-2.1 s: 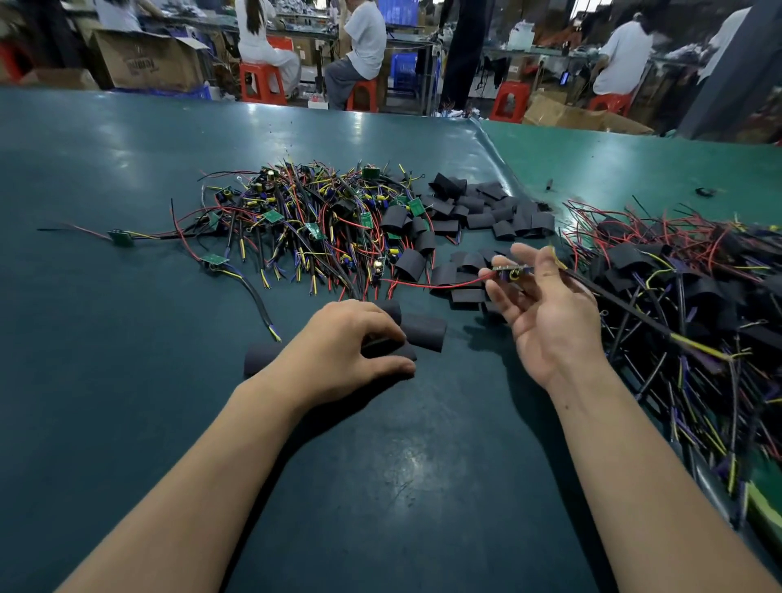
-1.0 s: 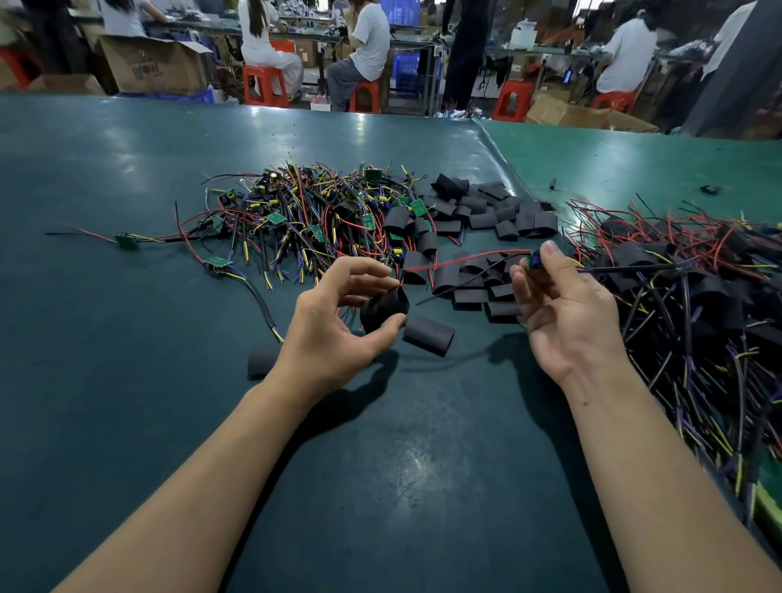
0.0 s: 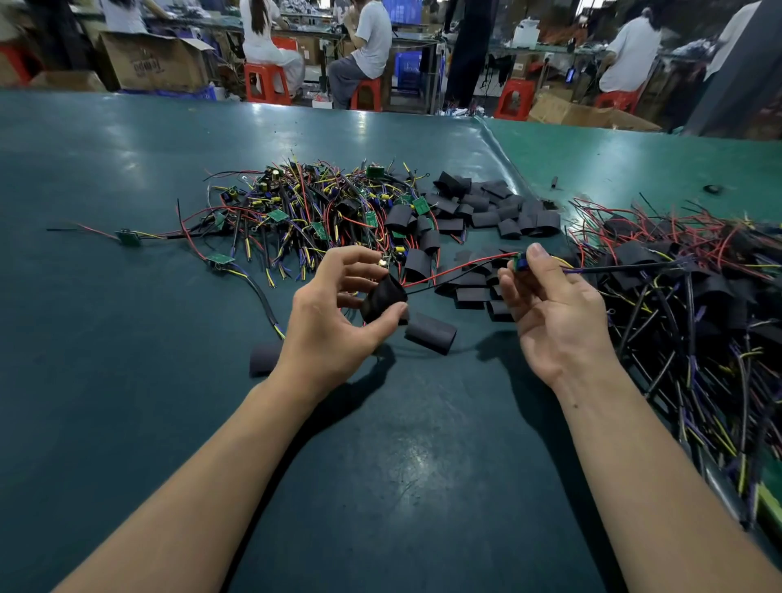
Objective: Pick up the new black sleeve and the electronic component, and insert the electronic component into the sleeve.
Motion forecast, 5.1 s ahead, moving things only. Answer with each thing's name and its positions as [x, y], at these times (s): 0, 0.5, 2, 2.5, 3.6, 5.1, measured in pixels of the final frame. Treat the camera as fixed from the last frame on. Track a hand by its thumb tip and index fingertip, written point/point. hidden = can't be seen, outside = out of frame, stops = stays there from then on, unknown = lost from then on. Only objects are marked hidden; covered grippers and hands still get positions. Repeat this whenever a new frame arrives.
black sleeve: [384, 300] [384, 302] [377, 304] [395, 311] [391, 304] [417, 298]
small circuit board with wires: [522, 262] [519, 256] [511, 266] [451, 281] [431, 288] [442, 293]
left hand: [405, 305]/[378, 257] [405, 308]/[377, 258] [399, 309]/[374, 265] [413, 320]/[402, 275] [412, 311]/[406, 267] [416, 314]/[406, 277]
right hand: [526, 247]/[527, 258] [525, 245]/[522, 248] [514, 266]/[515, 251] [458, 277]/[451, 264] [440, 295]/[434, 319] [454, 272]/[409, 291]

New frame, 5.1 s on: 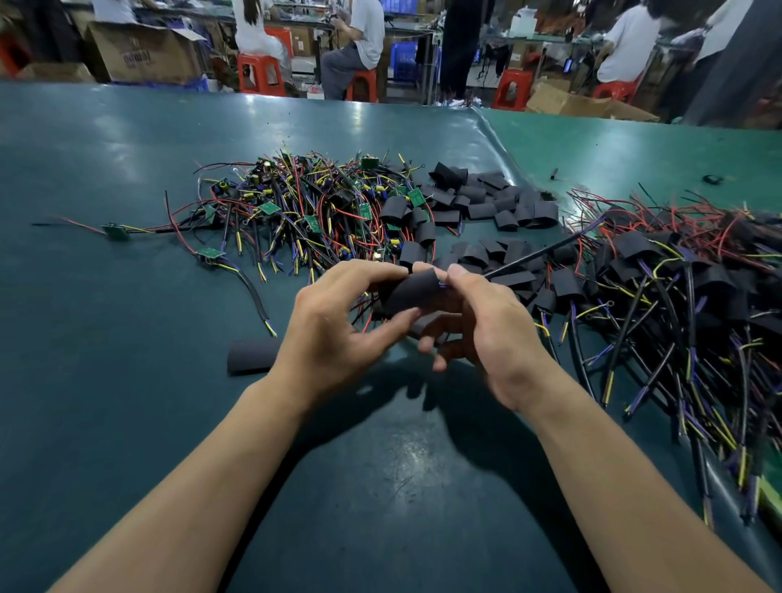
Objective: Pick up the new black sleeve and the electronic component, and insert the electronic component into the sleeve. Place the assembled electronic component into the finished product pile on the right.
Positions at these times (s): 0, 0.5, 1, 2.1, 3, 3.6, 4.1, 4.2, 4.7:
black sleeve: [423, 325] [423, 325] [423, 325] [423, 325] [423, 325] [431, 340] [382, 304] [376, 297] [374, 289]
small circuit board with wires: hidden hidden hidden hidden [489, 283] [500, 281] [521, 265] [522, 260] [545, 253]
left hand: [411, 307]/[400, 269] [419, 303]/[405, 262] [421, 307]/[413, 258] [334, 273]/[330, 289] [398, 320]/[397, 299] [426, 349]/[442, 321] [396, 310]/[394, 284] [389, 303]/[388, 274] [390, 297]/[383, 256]
right hand: [449, 263]/[402, 283] [445, 260]/[399, 259] [436, 264]/[388, 286] [511, 259]/[505, 263] [580, 233]/[540, 260] [488, 267]/[514, 265] [496, 271]/[509, 249] [498, 264]/[516, 246] [511, 259]/[533, 235]

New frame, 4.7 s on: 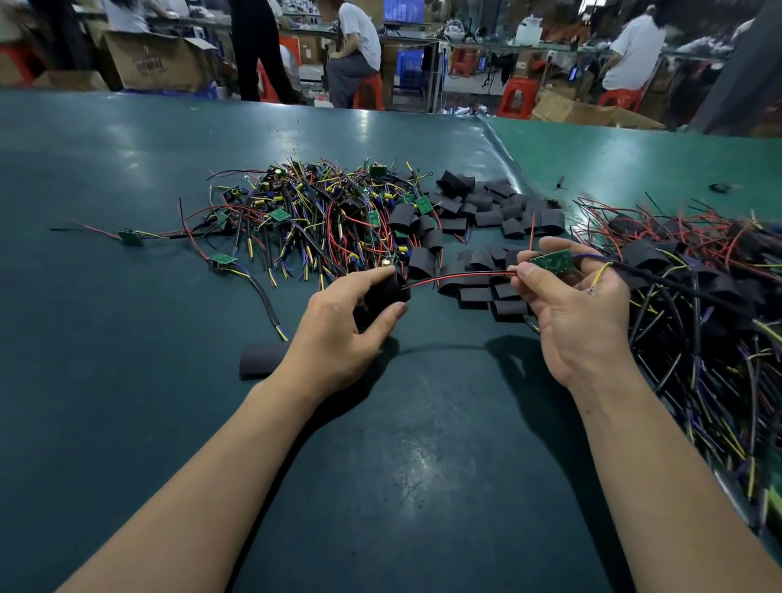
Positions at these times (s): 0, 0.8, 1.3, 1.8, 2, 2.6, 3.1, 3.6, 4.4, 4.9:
black sleeve: [384, 296] [389, 299] [402, 306] [406, 310] [409, 308] [416, 307] [416, 302] [422, 301] hidden hidden
small circuit board with wires: [552, 262] [494, 272] [465, 279] [445, 296] [443, 296] [446, 300] [440, 298] [440, 299] hidden hidden
left hand: [399, 304]/[392, 263] [401, 309]/[398, 269] [416, 319]/[413, 273] [421, 319]/[424, 276] [425, 319]/[425, 282] [430, 320]/[427, 289] [425, 313]/[422, 287] [425, 312]/[417, 292] [358, 292]/[344, 272] [388, 308]/[377, 303]
right hand: [518, 268]/[541, 244] [481, 280]/[489, 255] [477, 265]/[465, 264] [460, 288]/[465, 279] [452, 291]/[460, 282] [458, 290]/[458, 288] [449, 294]/[439, 291] [445, 290]/[440, 294] [655, 232]/[627, 245] [550, 254]/[536, 261]

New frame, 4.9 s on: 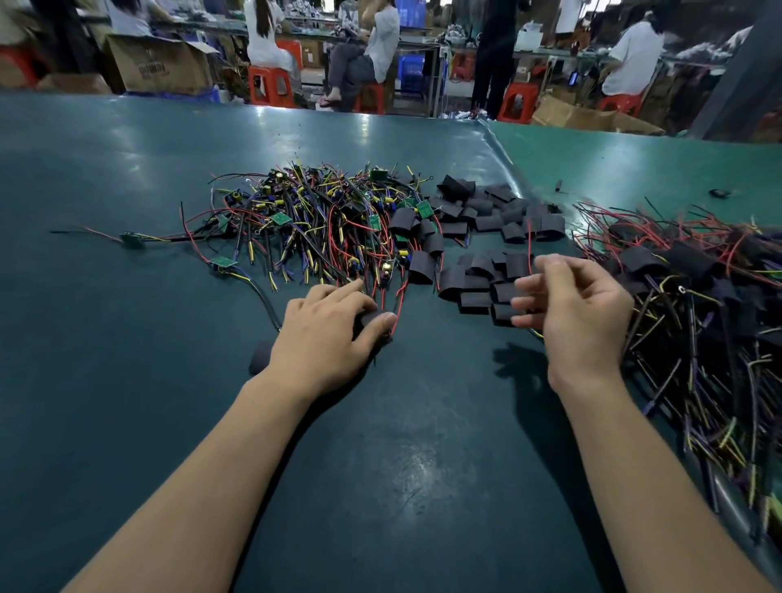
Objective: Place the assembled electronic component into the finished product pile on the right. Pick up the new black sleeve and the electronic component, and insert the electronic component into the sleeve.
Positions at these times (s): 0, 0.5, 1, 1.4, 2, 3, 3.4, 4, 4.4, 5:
black sleeve: [370, 323] [370, 323] [370, 323] [370, 323] [370, 323] [370, 323] [370, 323] [419, 349] [407, 347] [399, 312]
small circuit board with wires: [386, 270] [386, 270] [386, 270] [386, 270] [386, 270] [380, 287] [434, 275] [531, 252] [545, 262] [557, 260]
left hand: [388, 313]/[377, 307] [335, 297]/[343, 288] [378, 290]/[383, 281] [312, 284]/[319, 281] [399, 305]/[376, 323] [356, 331]/[363, 304] [412, 335]/[444, 326] [440, 358]/[433, 342] [417, 351]/[415, 335] [409, 324]/[400, 276]
right hand: [550, 259]/[537, 266] [463, 283]/[455, 293] [437, 304]/[439, 278] [431, 307]/[424, 298] [436, 300]/[428, 301] [434, 301]/[428, 305] [440, 271]/[432, 304] [546, 252]/[527, 231] [507, 258]/[523, 242] [520, 254]/[539, 239]

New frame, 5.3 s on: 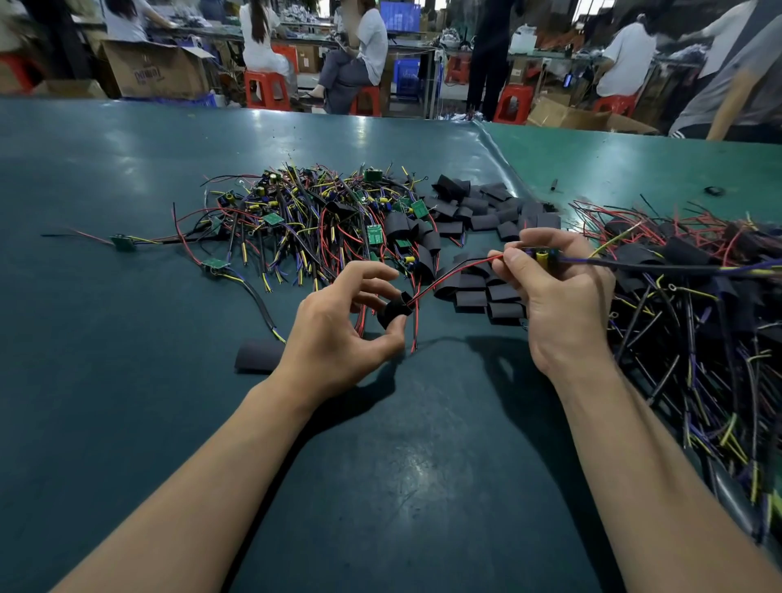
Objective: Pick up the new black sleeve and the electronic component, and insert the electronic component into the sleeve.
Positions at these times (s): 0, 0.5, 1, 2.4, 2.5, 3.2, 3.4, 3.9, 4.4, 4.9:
black sleeve: [396, 311] [394, 310] [393, 305] [410, 295] [412, 296] [405, 301] [406, 303] [385, 318] [377, 322] [376, 323]
small circuit board with wires: [544, 258] [533, 263] [436, 289] [432, 293] [433, 293] [428, 298] [426, 297] [404, 307] [387, 318] [381, 319]
left hand: [402, 319]/[395, 273] [404, 319]/[401, 277] [401, 315]/[400, 279] [410, 303]/[401, 257] [410, 304]/[404, 267] [413, 309]/[413, 276] [418, 314]/[419, 273] [401, 320]/[372, 325] [394, 317]/[362, 331] [384, 323]/[366, 330]
right hand: [507, 250]/[522, 240] [499, 256]/[511, 248] [439, 283]/[441, 267] [444, 293]/[446, 287] [445, 294]/[448, 288] [434, 297]/[441, 286] [432, 297]/[439, 286] [410, 306]/[414, 299] [393, 315]/[399, 306] [385, 318]/[387, 313]

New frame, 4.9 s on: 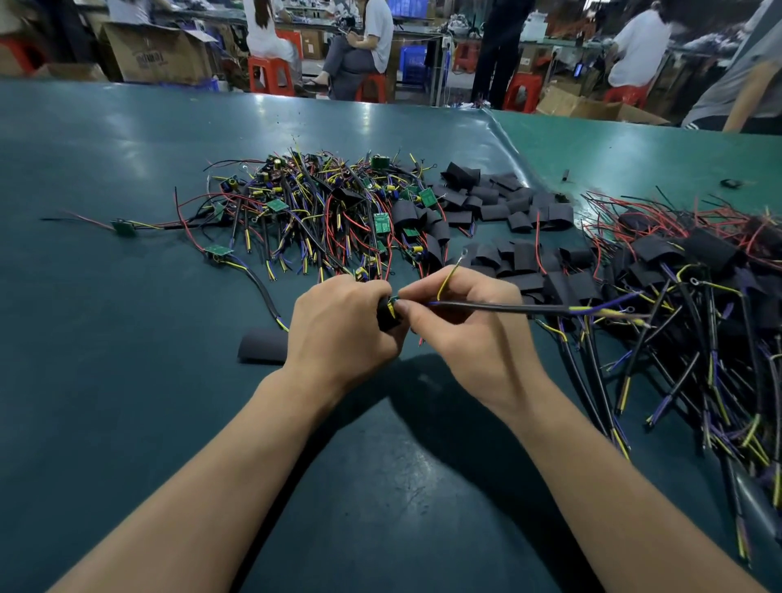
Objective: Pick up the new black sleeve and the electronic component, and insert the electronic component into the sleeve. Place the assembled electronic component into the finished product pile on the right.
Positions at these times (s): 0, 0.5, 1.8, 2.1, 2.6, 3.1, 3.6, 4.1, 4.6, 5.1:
black sleeve: [385, 313] [388, 318] [430, 289] [718, 237] hidden hidden hidden hidden hidden hidden
small circuit board with wires: [392, 308] [393, 316] [437, 290] [718, 243] hidden hidden hidden hidden hidden hidden
small circuit board with wires: hidden hidden hidden [362, 274] [362, 274] [362, 274] [365, 270] [353, 274] [270, 150] [413, 242]
left hand: [393, 313]/[374, 320] [396, 310]/[381, 322] [420, 305]/[402, 277] [370, 274]/[337, 250] [326, 292]/[313, 286] [347, 283]/[334, 291] [375, 264]/[345, 268] [350, 254]/[346, 268] [260, 143]/[259, 125] [419, 249]/[412, 239]
right hand: [395, 308]/[398, 303] [392, 312]/[396, 303] [423, 294]/[431, 297] [682, 204]/[653, 233] [486, 277]/[484, 303] [470, 291]/[481, 315] [464, 294]/[480, 321] [467, 295]/[483, 322] [465, 284]/[482, 317] [477, 275]/[474, 276]

